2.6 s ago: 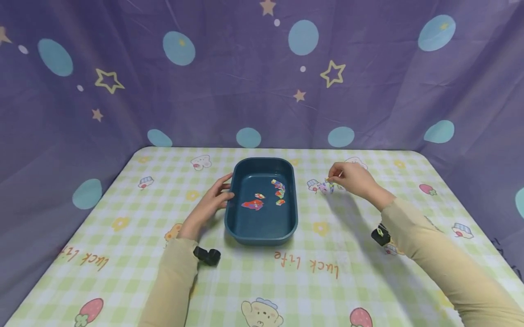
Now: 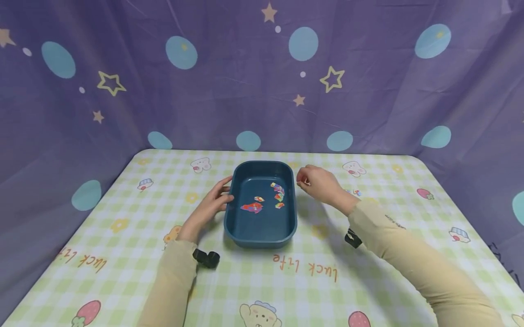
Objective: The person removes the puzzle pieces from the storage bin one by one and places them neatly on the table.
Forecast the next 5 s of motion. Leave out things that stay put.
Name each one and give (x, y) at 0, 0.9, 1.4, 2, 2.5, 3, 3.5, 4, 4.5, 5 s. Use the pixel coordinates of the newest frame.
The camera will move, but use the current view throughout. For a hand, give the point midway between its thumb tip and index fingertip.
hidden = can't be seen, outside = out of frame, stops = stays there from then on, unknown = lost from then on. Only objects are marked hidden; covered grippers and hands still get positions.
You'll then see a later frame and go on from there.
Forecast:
large red puzzle piece: (252, 208) (252, 208) (252, 208) (252, 209) (255, 208) (263, 201) (282, 188) (305, 185) (320, 194) (329, 202)
right hand: (292, 183) (251, 208) (249, 211) (251, 211) (250, 208) (259, 196) (279, 184) (305, 182) (319, 191) (328, 196)

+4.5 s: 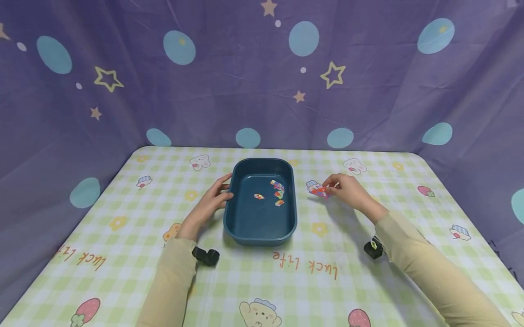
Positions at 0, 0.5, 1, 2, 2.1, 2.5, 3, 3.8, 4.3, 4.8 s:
large red puzzle piece: (320, 192) (329, 200) (330, 204) stops
small red and white puzzle piece: (259, 196) (259, 196) (259, 196) (259, 196) (259, 196) (259, 196) (259, 196) (258, 196) (259, 196) (270, 186)
right hand: (319, 188) (328, 193) (329, 199) (298, 185) (293, 182) (272, 178) (253, 194) (251, 200) (252, 199) (263, 187)

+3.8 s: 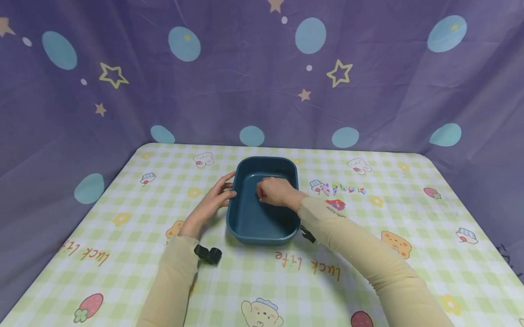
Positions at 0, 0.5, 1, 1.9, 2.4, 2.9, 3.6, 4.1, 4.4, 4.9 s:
small red and white puzzle piece: (261, 195) (262, 195) (273, 186) (326, 181) (348, 189) (349, 200) stops
right hand: (255, 199) (255, 198) (267, 187) (320, 181) (343, 189) (345, 199) (335, 190) (301, 178) (281, 186) (273, 201)

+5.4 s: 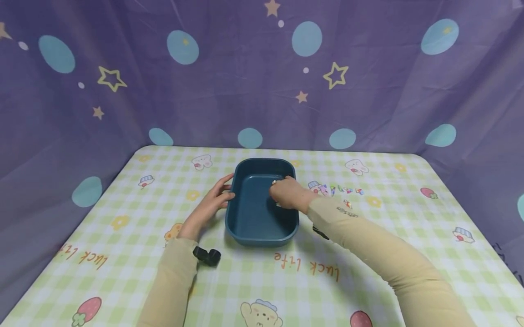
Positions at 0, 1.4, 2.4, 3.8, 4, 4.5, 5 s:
small orange puzzle piece: (278, 203) (276, 202) (313, 178) (356, 202) (356, 202) hidden hidden
right hand: (273, 203) (271, 202) (309, 178) (351, 198) (351, 199) (335, 191) (299, 181)

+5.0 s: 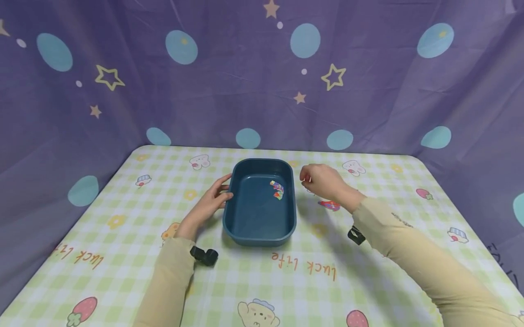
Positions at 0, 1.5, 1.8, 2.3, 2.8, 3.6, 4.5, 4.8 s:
small orange and yellow puzzle piece: (278, 195) (278, 197) (278, 198) (274, 189) (293, 180) (341, 184) (364, 201) (366, 202)
right hand: (297, 181) (273, 196) (273, 196) (269, 189) (288, 179) (335, 184) (359, 199) (359, 201)

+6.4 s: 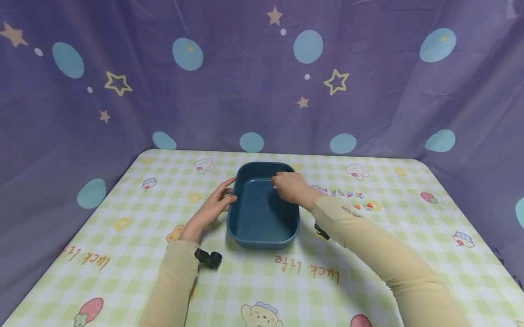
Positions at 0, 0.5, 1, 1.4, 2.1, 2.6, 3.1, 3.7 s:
long purple puzzle piece with yellow tip: (280, 190) (277, 193) (275, 196) (272, 199) (268, 199) (271, 192) (288, 188) (315, 182)
right hand: (269, 187) (271, 187) (269, 198) (264, 198) (257, 196) (263, 189) (279, 186) (309, 181)

